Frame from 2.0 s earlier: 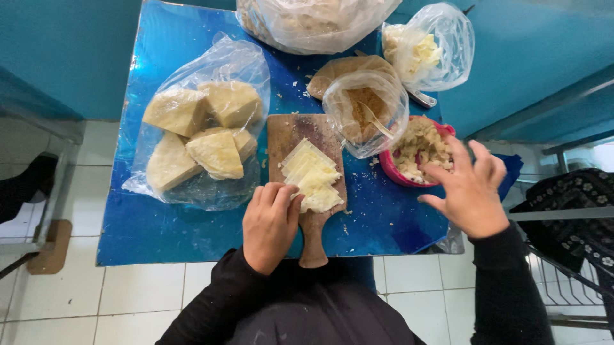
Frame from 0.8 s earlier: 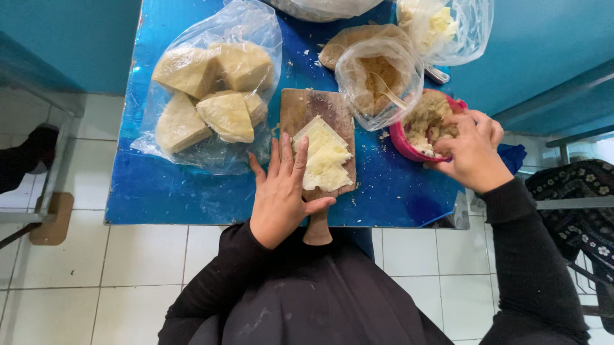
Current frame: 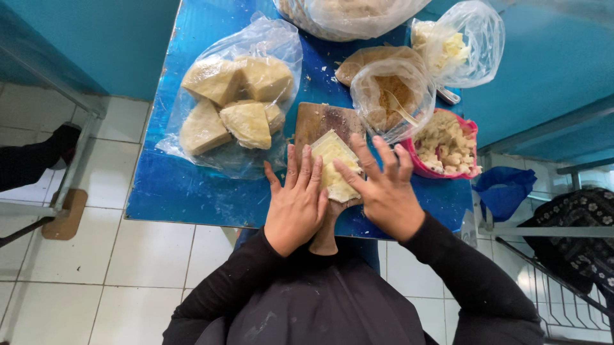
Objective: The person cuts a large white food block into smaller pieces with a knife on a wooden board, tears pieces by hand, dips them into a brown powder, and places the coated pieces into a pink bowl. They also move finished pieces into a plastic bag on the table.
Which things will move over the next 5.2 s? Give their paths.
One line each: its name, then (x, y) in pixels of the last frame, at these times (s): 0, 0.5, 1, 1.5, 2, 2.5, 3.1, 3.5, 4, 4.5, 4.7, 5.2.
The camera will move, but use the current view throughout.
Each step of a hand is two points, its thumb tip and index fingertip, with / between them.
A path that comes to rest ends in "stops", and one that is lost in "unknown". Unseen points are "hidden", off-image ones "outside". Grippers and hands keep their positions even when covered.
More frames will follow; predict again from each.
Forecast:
right hand: (367, 180)/(335, 161) (373, 176)/(333, 166) (361, 146)/(334, 127) (358, 165)/(322, 163) (367, 149)/(328, 140) (364, 144)/(340, 126) (368, 183)/(331, 172) (364, 169)/(331, 159) (357, 148)/(333, 131) (369, 170)/(345, 150) (362, 190)/(334, 174) (352, 193)/(325, 177)

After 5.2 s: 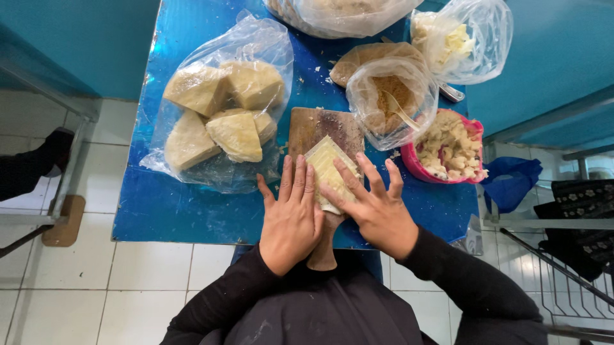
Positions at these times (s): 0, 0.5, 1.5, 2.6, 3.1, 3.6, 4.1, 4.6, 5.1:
small cream plastic spoon: (403, 114) (403, 114) (403, 114) (401, 115) (410, 82) (421, 89) (364, 159) (351, 165) (413, 99)
thin pale yellow pastry wrapper: (332, 199) (332, 199) (332, 199) (332, 199) (332, 199) (332, 199) (332, 199) (332, 199) (337, 155)
left hand: (319, 205)/(307, 165) (321, 207)/(308, 165) (321, 207)/(307, 166) (341, 239)/(336, 178) (373, 141)/(379, 70) (368, 125)/(381, 67) (312, 175)/(304, 172) (316, 176)/(309, 171) (322, 171)/(325, 153)
right hand: (350, 200)/(321, 184) (352, 201)/(324, 181) (368, 209)/(335, 195) (403, 131)/(408, 116) (412, 79)/(413, 73) (442, 79)/(432, 82) (382, 160)/(375, 156) (372, 181)/(363, 170) (421, 110)/(424, 107)

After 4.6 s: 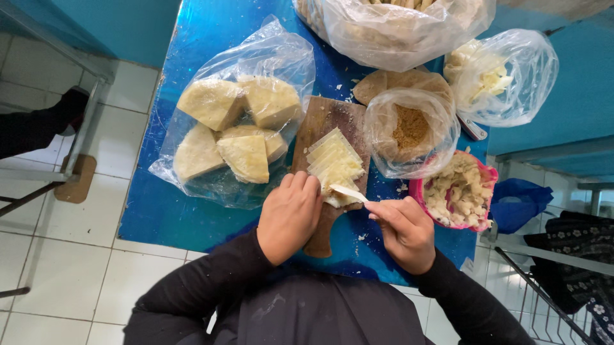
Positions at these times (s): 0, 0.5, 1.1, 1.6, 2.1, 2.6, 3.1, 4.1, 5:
small cream plastic spoon: (357, 196) (432, 140) (421, 139) stops
left hand: (321, 198)/(315, 192) (327, 195)/(333, 178) (331, 200)/(339, 183) (331, 200)/(339, 183) (331, 201)/(338, 183) (326, 209)/(330, 200) (334, 214)/(331, 198) (326, 186)/(327, 185) (326, 186)/(326, 185)
right hand: (376, 213)/(368, 202) (439, 151)/(443, 149) (356, 205)/(363, 201) (354, 200)/(363, 189) (349, 206)/(353, 199) (345, 205)/(349, 194) (345, 202)/(343, 191) (343, 187)/(344, 182) (340, 185)/(343, 182)

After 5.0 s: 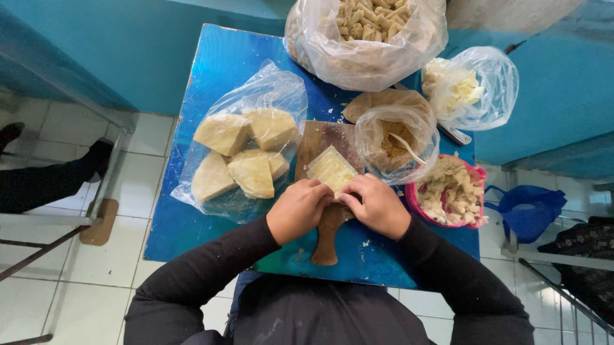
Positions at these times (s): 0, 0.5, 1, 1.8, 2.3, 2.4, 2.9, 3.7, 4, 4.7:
thin pale yellow pastry wrapper: (335, 198) (335, 197) (336, 201) (335, 197) (336, 198) (335, 198) (335, 197) (334, 191) (333, 185) (344, 169)
left hand: (329, 199)/(329, 199) (326, 201)/(328, 198) (327, 201)/(329, 198) (334, 202)/(328, 199) (331, 202)/(329, 196) (331, 204)/(327, 197) (327, 197)/(329, 194) (329, 193)/(327, 188) (324, 190)/(326, 188) (326, 195)/(319, 186)
right hand: (342, 198)/(345, 195) (340, 203)/(340, 197) (340, 209)/(341, 197) (341, 201)/(340, 195) (342, 195)/(343, 191) (341, 194)/(344, 192) (345, 196)/(340, 191) (341, 193)/(340, 188) (347, 193)/(337, 181) (343, 165)/(341, 161)

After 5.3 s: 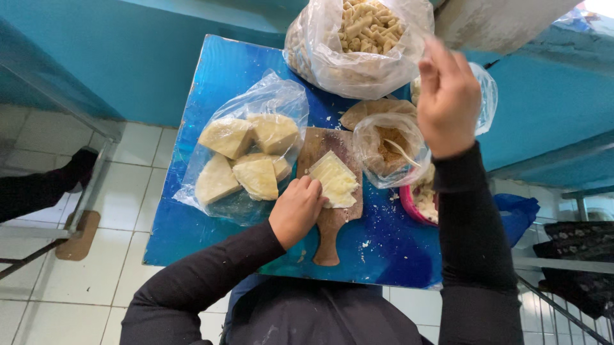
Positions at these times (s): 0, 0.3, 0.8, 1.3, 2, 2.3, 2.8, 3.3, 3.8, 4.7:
small cream plastic spoon: (401, 152) (401, 152) (405, 150) (407, 157) (349, 196) (364, 186) (406, 152) stops
left hand: (324, 200)/(317, 194) (324, 201)/(315, 196) (324, 202)/(316, 197) (326, 203)/(322, 194) (327, 202)/(324, 184) (326, 199)/(326, 183) (329, 198)/(332, 184) (328, 203)/(335, 188) (328, 205)/(336, 198) (332, 204)/(329, 198)
right hand: (427, 63)/(426, 44) (403, 160)/(413, 151) (412, 145)/(413, 143) (429, 158)/(423, 160) (377, 217)/(363, 199) (386, 189)/(383, 182) (367, 185)/(370, 182) (347, 196)/(351, 192) (340, 200)/(345, 191) (342, 196)/(344, 194)

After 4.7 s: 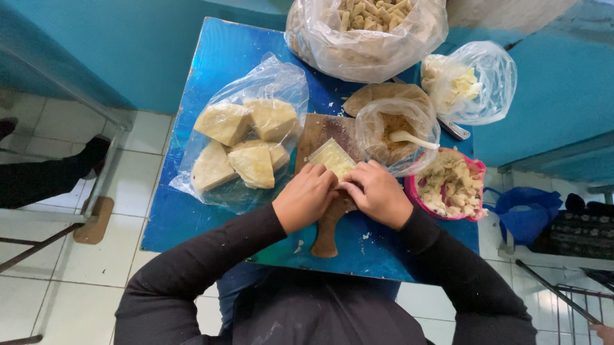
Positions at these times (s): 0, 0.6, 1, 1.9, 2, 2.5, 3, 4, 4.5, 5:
thin pale yellow pastry wrapper: (339, 184) (340, 179) (340, 181) (336, 181) (336, 181) (336, 179) (335, 175) (376, 112) hidden hidden
left hand: (335, 194)/(331, 187) (328, 184)/(332, 181) (332, 187)/(331, 181) (329, 178)/(330, 178) (326, 177)/(330, 176) (329, 182)/(331, 176) (330, 179)/(329, 174) (328, 177)/(327, 142) (328, 174)/(327, 145) (326, 174)/(322, 165)
right hand: (345, 186)/(347, 183) (350, 186)/(345, 180) (346, 194)/(344, 182) (343, 187)/(344, 181) (343, 181)/(345, 178) (343, 181)/(342, 176) (341, 178)/(341, 173) (383, 122)/(383, 112) (428, 40)/(426, 41) (420, 154)/(420, 141)

